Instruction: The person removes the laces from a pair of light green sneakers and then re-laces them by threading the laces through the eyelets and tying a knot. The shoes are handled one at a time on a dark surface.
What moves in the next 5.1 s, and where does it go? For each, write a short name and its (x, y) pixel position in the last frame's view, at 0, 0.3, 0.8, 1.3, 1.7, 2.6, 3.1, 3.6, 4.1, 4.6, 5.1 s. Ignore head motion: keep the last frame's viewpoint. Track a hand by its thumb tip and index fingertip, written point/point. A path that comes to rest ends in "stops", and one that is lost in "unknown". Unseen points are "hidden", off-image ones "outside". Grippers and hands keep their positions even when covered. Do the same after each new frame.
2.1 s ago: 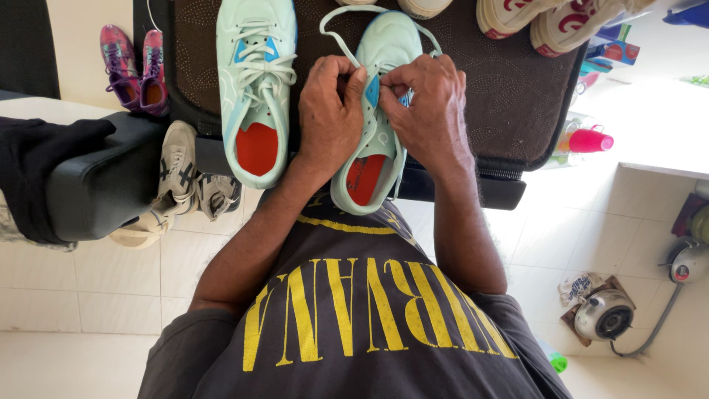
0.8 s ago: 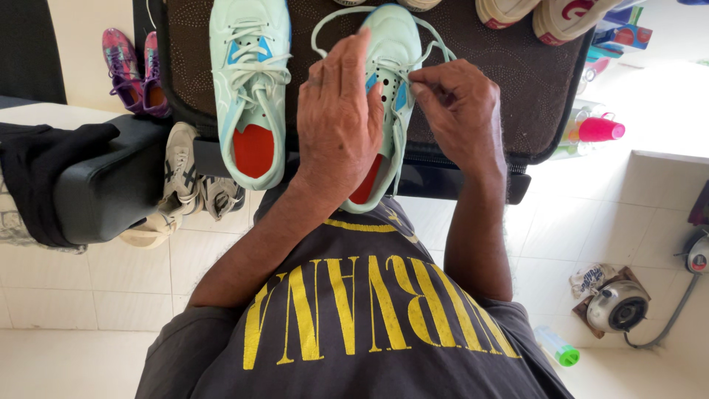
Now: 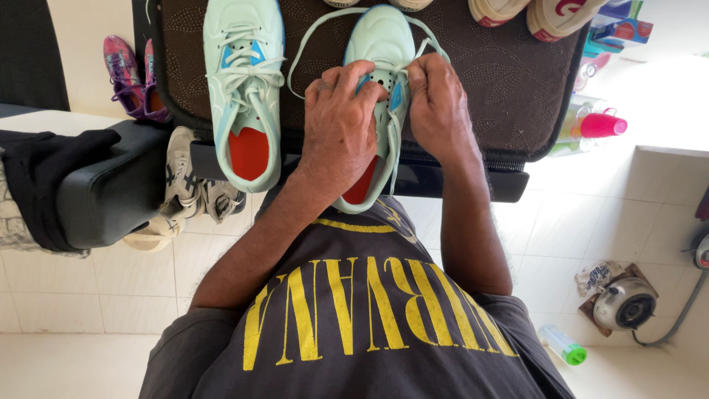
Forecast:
light green shoelace: (403, 70) (401, 71) (402, 73) (404, 71) (407, 72) (413, 60) (425, 54) (421, 55) (425, 48) (425, 54) (427, 47)
left hand: (370, 115)/(378, 98) (405, 114)/(376, 108) (395, 183)/(392, 153) (406, 151)/(410, 146) (372, 101)/(356, 98) (412, 85)/(403, 68) (433, 50)/(418, 52) (422, 86)/(413, 78) (433, 53)/(418, 53) (418, 89)/(413, 69) (436, 63)/(421, 61)
right hand: (416, 63)/(411, 71) (407, 80)/(412, 82) (412, 79)/(411, 84) (411, 74)/(407, 81) (427, 68)/(411, 83) (424, 63)/(417, 70) (409, 74)/(412, 78) (432, 56)/(428, 67) (408, 79)/(414, 81) (429, 63)/(427, 71) (412, 82)/(422, 85)

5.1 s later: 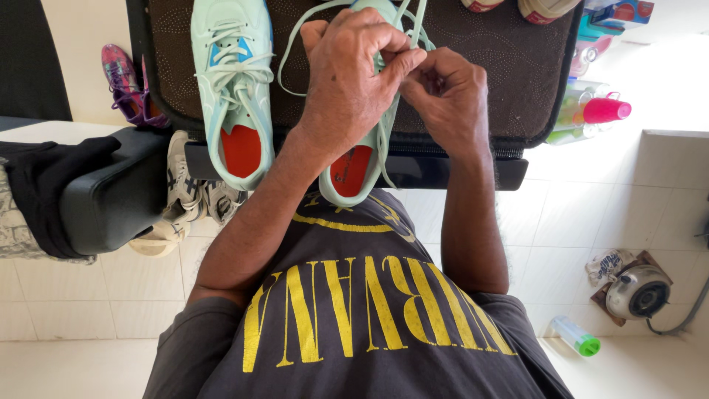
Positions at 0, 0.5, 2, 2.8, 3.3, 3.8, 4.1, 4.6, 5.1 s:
light green shoelace: (412, 40) (410, 46) (420, 28) (417, 45) (418, 46) (415, 40) (409, 39) (377, 61) (408, 93)
left hand: (422, 56)/(406, 55) (410, 79)/(402, 71) (431, 58)/(420, 57) (405, 103)/(383, 87) (401, 90)/(382, 88) (388, 80)/(371, 87) (367, 57)/(353, 45) (370, 64)/(364, 60) (364, 56)/(355, 55)
right hand: (400, 77)/(410, 79) (423, 55)/(421, 59) (403, 73)/(414, 81) (413, 70)/(419, 71) (404, 80)/(410, 86) (418, 88)/(427, 99) (426, 83)/(444, 118) (380, 67)/(389, 61) (405, 148)/(432, 141)

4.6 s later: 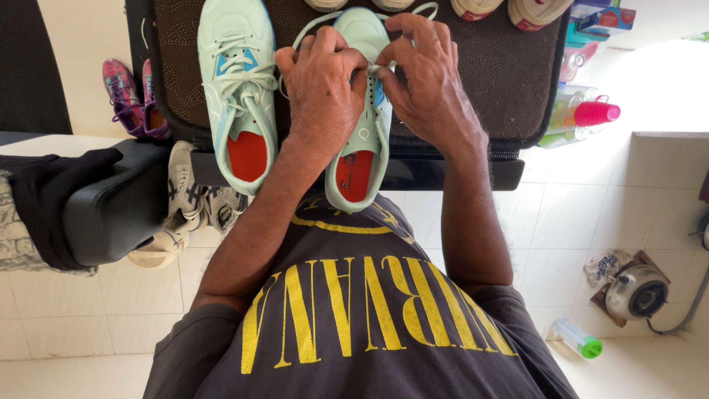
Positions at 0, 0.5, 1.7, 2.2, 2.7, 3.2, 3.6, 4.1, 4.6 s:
light green shoelace: (374, 67) (406, 96) (383, 175) (382, 149) (389, 149) (366, 136) (363, 175) (356, 139) (367, 128)
left hand: (368, 70)/(362, 65) (362, 61)/(354, 61) (315, 295)/(294, 278) (378, 182)/(359, 142) (386, 139)/(384, 111) (356, 127)/(341, 115) (375, 225)/(370, 198) (387, 245)/(374, 211) (364, 119)/(354, 96)
right hand: (378, 72)/(387, 66) (404, 149)/(430, 142) (409, 206)/(400, 179) (406, 179)/(397, 157) (395, 219)/(383, 193) (422, 234)/(416, 223) (418, 190)/(416, 182) (367, 68)/(366, 56) (365, 54)/(372, 53)

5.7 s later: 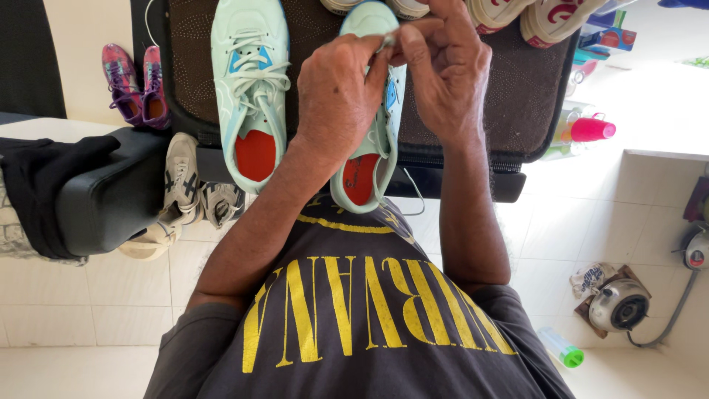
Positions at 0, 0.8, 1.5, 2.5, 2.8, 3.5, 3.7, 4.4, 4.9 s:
light green sneaker: (368, 107) (368, 108) (368, 107) (360, 115) (360, 124) (353, 125) (352, 122) (351, 113) (350, 108)
light green shoelace: (385, 55) (387, 73) (398, 35) (392, 168) (389, 162) (466, 88) (495, 59) (350, 71) (349, 87)
left hand: (389, 53)/(382, 49) (407, 33)/(405, 33) (409, 124)/(357, 24) (408, 27)/(430, 33) (368, 16)/(400, 22) (388, 23)/(401, 46) (392, 17)/(409, 41) (310, 86)/(332, 98) (360, 127)/(332, 112)
right hand: (409, 26)/outside (379, 64)/(375, 56) (390, 37)/(378, 34) unknown

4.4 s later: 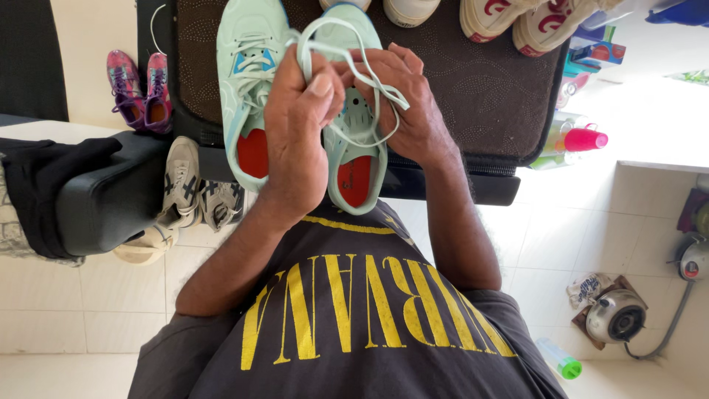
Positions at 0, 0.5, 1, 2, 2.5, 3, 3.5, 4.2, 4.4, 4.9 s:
light green sneaker: (356, 111) (354, 106) (354, 105) (353, 101) (354, 100) (347, 94) stops
light green shoelace: (357, 69) (353, 88) (347, 96) (371, 97) (374, 77) (371, 79) (372, 71) (392, 75) (378, 83) (378, 77)
left hand: (318, 82)/(338, 95) (363, 127)/(336, 112) (367, 135)/(331, 112) (378, 160)/(352, 159) (372, 129)/(352, 102) (373, 135)/(357, 105) (391, 151)/(354, 117) (392, 151)/(355, 112) stops
right hand: (358, 87)/(345, 72) (349, 108)/(343, 80) (354, 125)/(350, 107) (381, 93)/(390, 83) (390, 71)/(397, 54) (389, 95)/(376, 84) (397, 51)/(389, 49) (415, 52)/(424, 34) (386, 69)/(385, 56) (400, 61)/(399, 52)

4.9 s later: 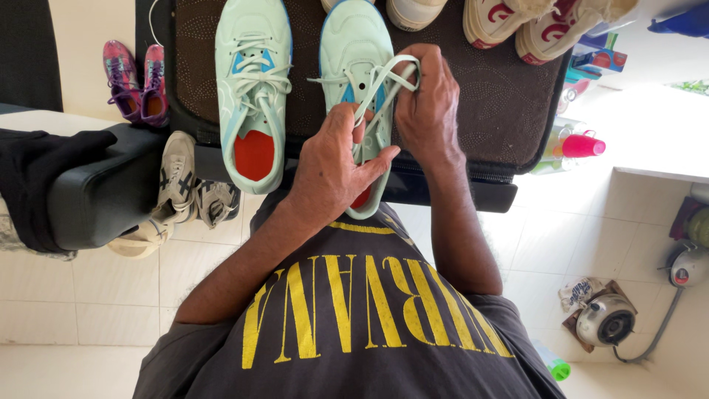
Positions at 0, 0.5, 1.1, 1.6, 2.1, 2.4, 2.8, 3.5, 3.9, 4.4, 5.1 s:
light green sneaker: (358, 107) (358, 107) (358, 109) (358, 109) (358, 109) (358, 109) (358, 109) (370, 108) stops
light green shoelace: (383, 83) (377, 85) (408, 154) (376, 170) (377, 159) (385, 158) (391, 141) (384, 137) (385, 137) (350, 110) (379, 110)
left hand: (396, 156)/(364, 118) (395, 155)/(363, 121) (416, 204)/(388, 184) (431, 291)/(419, 252) (427, 244)/(406, 223) (421, 219)/(392, 214) (419, 212)/(392, 204) (398, 178)/(373, 161) (399, 178)/(375, 149) (342, 194)/(343, 151) (210, 90)/(269, 98)
right hand: (406, 68)/(405, 59) (392, 70)/(398, 67) (420, 129)/(419, 107) (437, 176)/(384, 83) (367, 56)/(366, 52) (372, 50)/(364, 37) (417, 54)/(412, 42) (372, 73)/(372, 67) (379, 62)/(388, 57) (452, 141)/(370, 82) (557, 103)/(536, 115)

